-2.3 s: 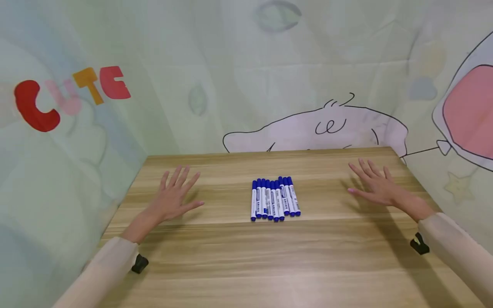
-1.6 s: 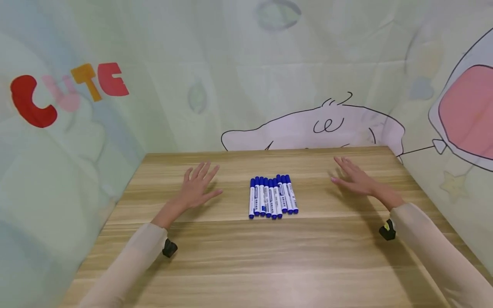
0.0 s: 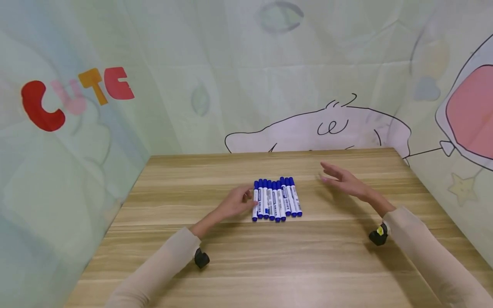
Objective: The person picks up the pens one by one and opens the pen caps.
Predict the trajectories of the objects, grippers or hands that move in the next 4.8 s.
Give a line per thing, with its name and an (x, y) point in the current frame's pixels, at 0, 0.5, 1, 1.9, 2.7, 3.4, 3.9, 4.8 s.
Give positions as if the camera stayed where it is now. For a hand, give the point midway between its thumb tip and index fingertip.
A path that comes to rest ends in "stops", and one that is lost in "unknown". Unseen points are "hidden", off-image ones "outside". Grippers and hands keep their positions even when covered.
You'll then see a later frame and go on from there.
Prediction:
white marker pen: (255, 204) (253, 204) (249, 199) (250, 191) (265, 190) (267, 194) (268, 195) (262, 190)
blue pen cap: (256, 185) (256, 185) (255, 183) (264, 179) (285, 190) (287, 194) (287, 193) (296, 189)
left hand: (247, 194) (246, 197) (241, 202) (242, 191) (257, 191) (260, 194) (264, 195) (256, 191)
right hand: (312, 170) (313, 171) (314, 173) (307, 177) (286, 184) (279, 195) (276, 196) (283, 193)

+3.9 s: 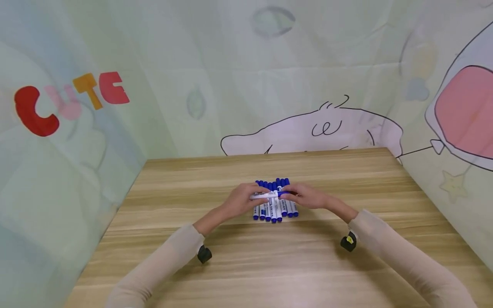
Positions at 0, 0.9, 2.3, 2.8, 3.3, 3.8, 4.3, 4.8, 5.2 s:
white marker pen: (264, 196) (258, 191) (245, 185) (232, 185) (224, 185) (213, 187) (208, 194) stops
blue pen cap: (283, 193) (291, 190) (301, 186) (305, 187) (308, 188) stops
left hand: (260, 196) (252, 192) (237, 188) (226, 185) (218, 185) (207, 187) (204, 192) (204, 196) (203, 196)
right hand: (271, 197) (279, 194) (287, 188) (292, 189) (295, 189) stops

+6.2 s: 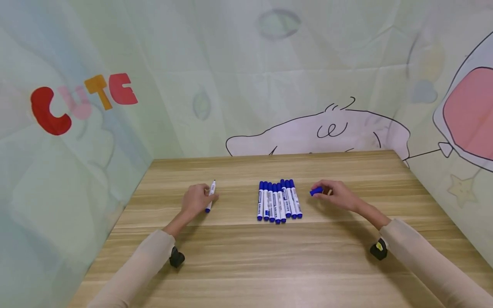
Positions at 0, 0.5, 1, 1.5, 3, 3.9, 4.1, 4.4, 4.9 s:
blue pen cap: (316, 191) (318, 190) (320, 188) (323, 182) (335, 172) (335, 175) stops
left hand: (206, 194) (205, 190) (208, 187) (216, 189) (233, 194) (235, 196) stops
right hand: (303, 192) (304, 191) (306, 190) (311, 182) (324, 174) (323, 177) (323, 178) (324, 177) (330, 175)

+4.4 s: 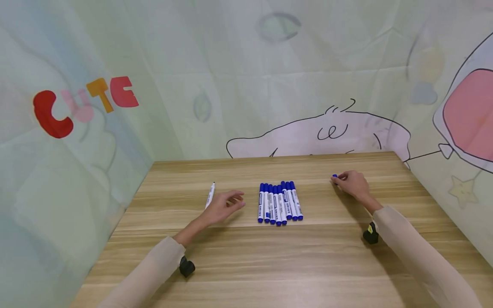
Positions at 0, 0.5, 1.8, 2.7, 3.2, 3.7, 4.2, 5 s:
white marker pen: (261, 205) (261, 205) (261, 205) (254, 204) (247, 200) (253, 199) (264, 204) (268, 206)
blue pen cap: (262, 187) (262, 187) (262, 187) (261, 187) (258, 184) (268, 188) (282, 196) (288, 203)
left hand: (235, 198) (239, 198) (253, 199) (249, 202) (242, 199) (245, 200) (254, 203) (259, 206)
right hand: (324, 178) (330, 177) (315, 186) (312, 189) (312, 189) (306, 189) (297, 190) (281, 201)

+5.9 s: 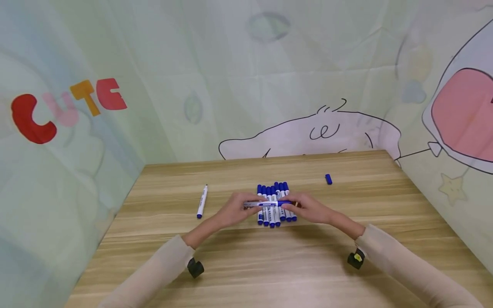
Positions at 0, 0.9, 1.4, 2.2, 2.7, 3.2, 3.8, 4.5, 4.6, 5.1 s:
blue pen cap: (284, 203) (285, 201) (285, 199) (284, 202) (282, 199) (300, 195) (294, 196) (295, 197) (295, 199) (299, 201)
right hand: (271, 205) (271, 203) (272, 200) (271, 206) (269, 202) (284, 199) (281, 200) (281, 199) (281, 200) (285, 202)

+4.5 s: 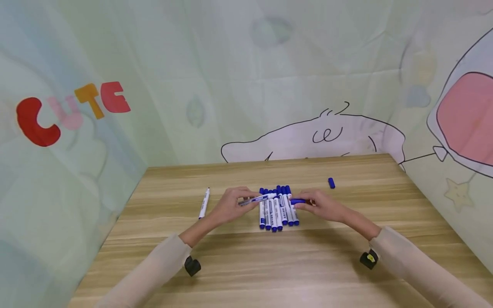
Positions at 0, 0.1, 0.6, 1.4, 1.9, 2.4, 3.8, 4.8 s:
white marker pen: (258, 199) (258, 200) (258, 201) (250, 200) (235, 199) (222, 201) (214, 204) (213, 205)
blue pen cap: (297, 201) (297, 202) (301, 205) (309, 201) (311, 201) (310, 201) (312, 203) (315, 203)
left hand: (251, 199) (251, 200) (249, 202) (245, 199) (230, 196) (218, 199) (209, 205) (209, 193)
right hand: (283, 203) (283, 203) (287, 206) (295, 204) (298, 203) (297, 203) (298, 205) (301, 205)

